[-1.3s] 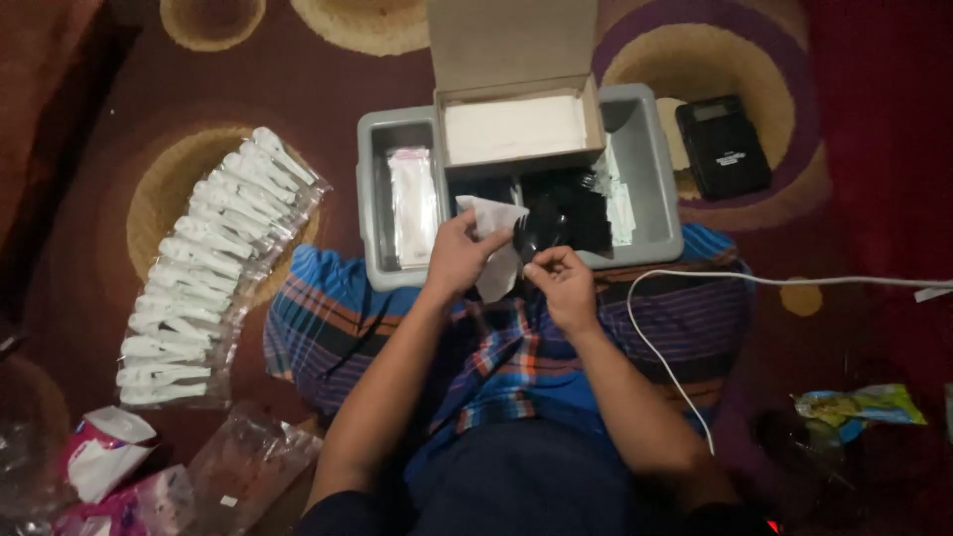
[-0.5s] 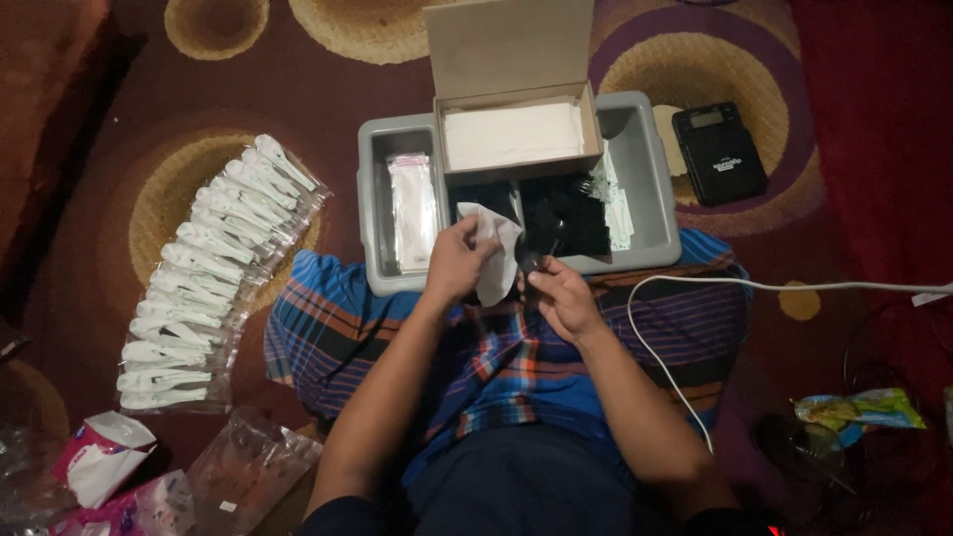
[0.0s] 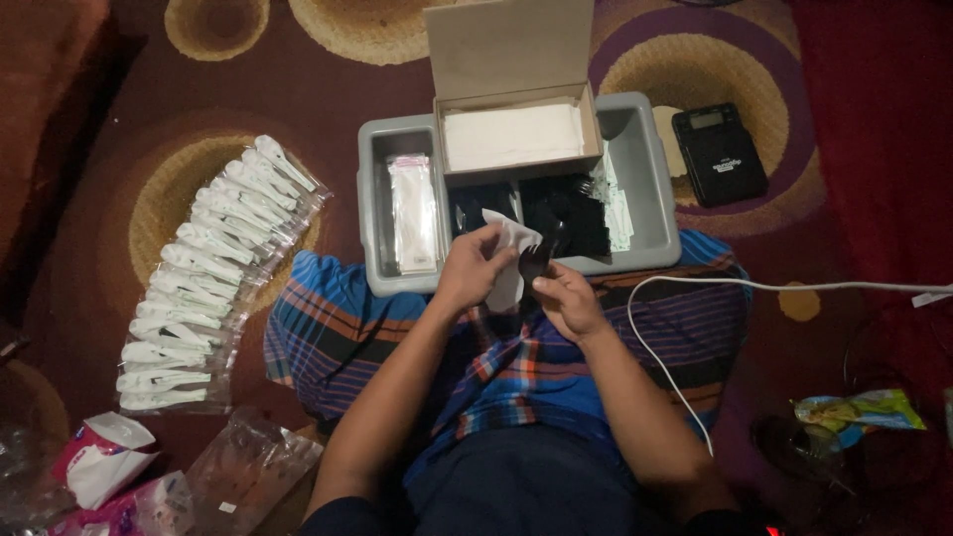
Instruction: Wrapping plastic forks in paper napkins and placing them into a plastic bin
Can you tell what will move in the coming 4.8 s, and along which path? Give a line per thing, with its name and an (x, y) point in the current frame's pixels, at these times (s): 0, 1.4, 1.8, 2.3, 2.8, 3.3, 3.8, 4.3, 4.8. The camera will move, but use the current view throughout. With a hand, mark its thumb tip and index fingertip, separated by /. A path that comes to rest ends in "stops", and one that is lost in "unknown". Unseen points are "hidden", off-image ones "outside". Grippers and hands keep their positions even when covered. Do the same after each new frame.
white paper napkin: (508, 256) (524, 265) (521, 267) (500, 241) (504, 244) (509, 244) (522, 252) (536, 250) (545, 254)
black plastic fork: (539, 264) (550, 269) (549, 270) (564, 252) (530, 266) (518, 267) (529, 273) (535, 272) (550, 267)
left hand: (514, 255)/(517, 238) (530, 271)/(519, 259) (521, 261)/(513, 255) (488, 227)/(483, 223) (509, 239)/(503, 226) (518, 261)/(501, 223) (527, 270)/(516, 227) (531, 277)/(520, 229) (549, 290)/(529, 252)
right hand: (536, 283)/(530, 268) (562, 257)/(557, 249) (559, 258)/(554, 251) (566, 263)/(564, 250) (538, 263)/(539, 277) (545, 255)/(544, 270) (553, 269)/(522, 266) (537, 269)/(536, 259) (552, 252)/(558, 243)

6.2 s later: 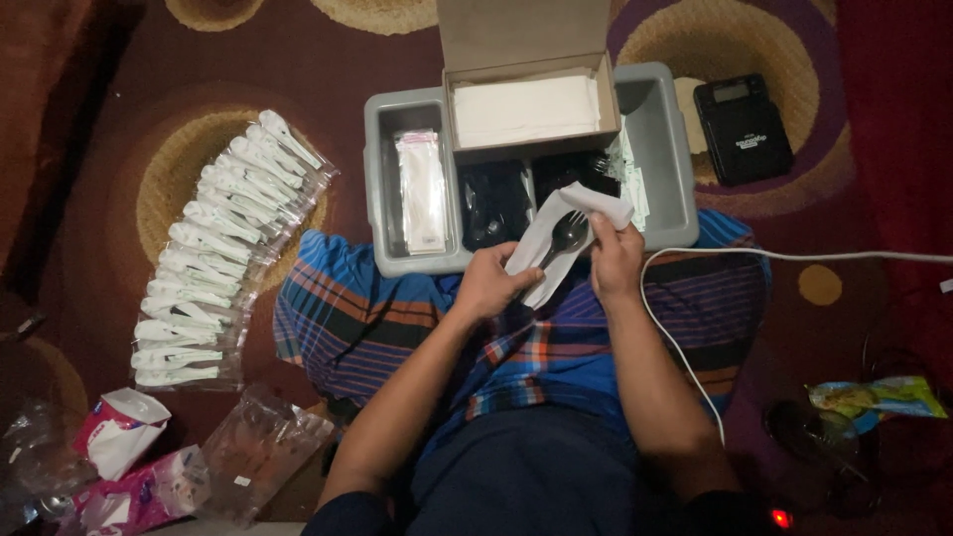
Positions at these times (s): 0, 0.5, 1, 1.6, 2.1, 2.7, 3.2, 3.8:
left hand: (543, 277)/(534, 255) (539, 264)/(530, 241) (545, 255)/(532, 230) (544, 259)/(529, 228) stops
right hand: (594, 217)/(598, 204) (559, 248)/(554, 230) (586, 224)/(584, 214) (651, 214)/(600, 195) (564, 227)/(576, 204) (560, 232)/(574, 209) (559, 236)/(573, 211) (555, 234)/(567, 217)

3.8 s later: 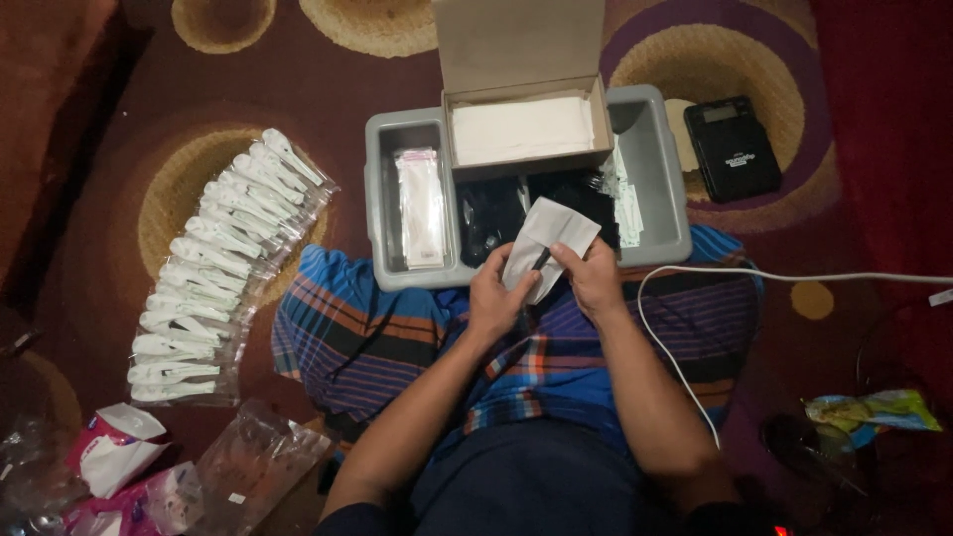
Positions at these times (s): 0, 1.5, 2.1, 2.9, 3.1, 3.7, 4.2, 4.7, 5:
left hand: (539, 276)/(521, 244) (556, 248)/(555, 235) (546, 253)/(535, 238) (552, 256)/(545, 246) (550, 253)/(543, 247) (555, 257)/(546, 243) (553, 271)/(545, 245) (558, 257)/(545, 244) (547, 242)/(546, 245)
right hand: (553, 250)/(564, 234) (545, 255)/(548, 247) (537, 267)/(546, 250) (575, 235)/(565, 234) (570, 238)/(562, 235) (550, 248)/(555, 249) (547, 251)/(555, 254) (552, 252)/(558, 256) (544, 254)/(550, 255)

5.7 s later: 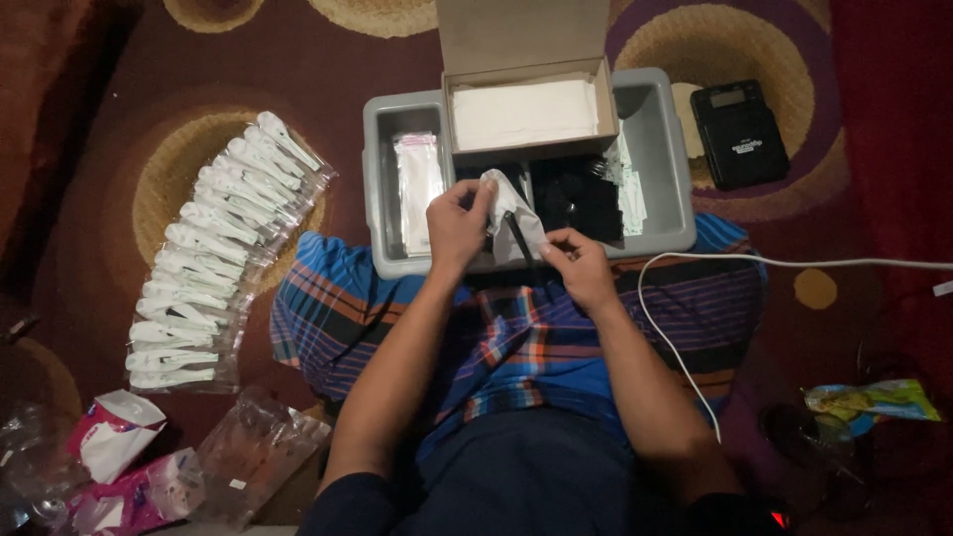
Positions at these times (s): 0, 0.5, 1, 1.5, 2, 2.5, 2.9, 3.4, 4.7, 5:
white paper napkin: (512, 219) (516, 213) (519, 218) (507, 219) (502, 221) (497, 222) (497, 223) (499, 224) (518, 243) (517, 248)
left hand: (492, 187)/(493, 192) (492, 177)/(495, 189) (493, 178)/(496, 192) (475, 176)/(480, 185) (471, 175)/(480, 182) (468, 178)/(475, 184) (472, 178)/(478, 183) (473, 180)/(481, 182) (518, 205)/(517, 207) (517, 206)/(518, 207)
right hand: (541, 249)/(541, 241) (532, 248)/(532, 234) (532, 246)/(541, 214) (540, 251)/(537, 245) (527, 264)/(530, 257) (517, 277)/(525, 270) (529, 259)/(527, 242) (537, 255)/(536, 260) (506, 297)/(520, 212) (506, 299)/(519, 216)

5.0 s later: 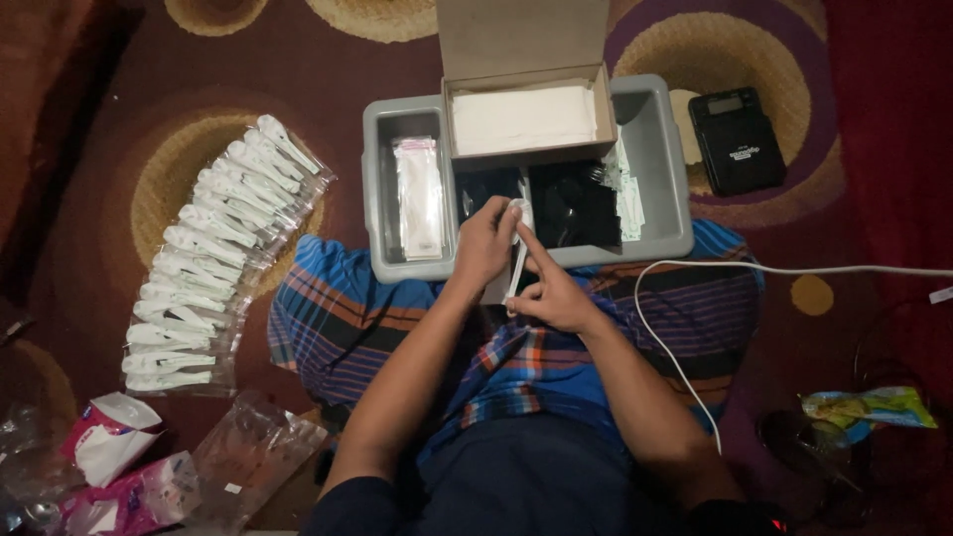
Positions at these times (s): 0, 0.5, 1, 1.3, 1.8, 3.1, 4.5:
white paper napkin: (518, 252) (532, 230) (560, 212) (570, 210) (571, 211) (558, 215) (775, 135)
black plastic fork: hidden (530, 243) (558, 224) (563, 223) (566, 223) hidden hidden
left hand: (518, 210)/(519, 211) (517, 213)/(512, 209) (530, 245)/(522, 230) (534, 248)/(533, 243) (532, 256)/(531, 251) (531, 268)/(526, 265) (641, 192)/(651, 190)
right hand: (507, 303)/(520, 220) (519, 283)/(551, 205) (535, 257)/(586, 194) (538, 252)/(592, 193) (534, 254)/(593, 195) (539, 259)/(572, 197) (719, 163)/(817, 124)

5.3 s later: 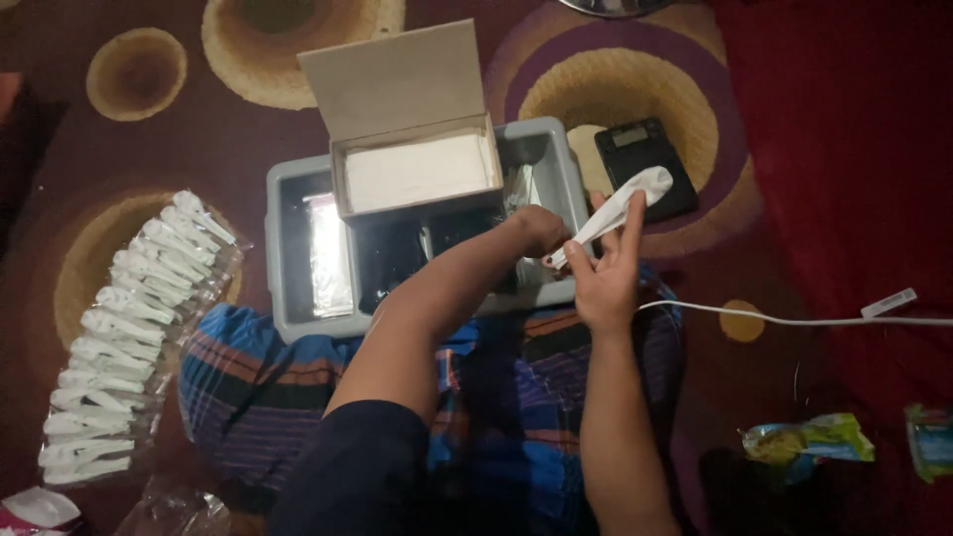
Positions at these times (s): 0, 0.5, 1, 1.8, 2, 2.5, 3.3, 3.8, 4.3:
white paper napkin: (612, 213) (539, 239) (425, 269) (407, 255) (398, 261) (395, 270) (391, 275) (398, 268) (416, 265)
small white toothpick packet: hidden (494, 183) (352, 282) (384, 286) (382, 288) (393, 298) (387, 303) (395, 296) (408, 300)
left hand: (550, 241)/(543, 246) (506, 191)/(513, 176) (355, 293)/(351, 280) (379, 305)/(375, 295) (379, 308)/(372, 295) (390, 314)/(385, 302) (382, 323)/(378, 311) (388, 324)/(384, 310) (399, 334)/(394, 309)
right hand: (568, 243)/(648, 196) (496, 280)/(570, 225) (415, 308)/(440, 250) (405, 302)/(419, 242) (396, 309)/(411, 247) (396, 328)/(405, 252) (401, 309)/(404, 255) (406, 304)/(415, 250) (410, 294)/(428, 241)

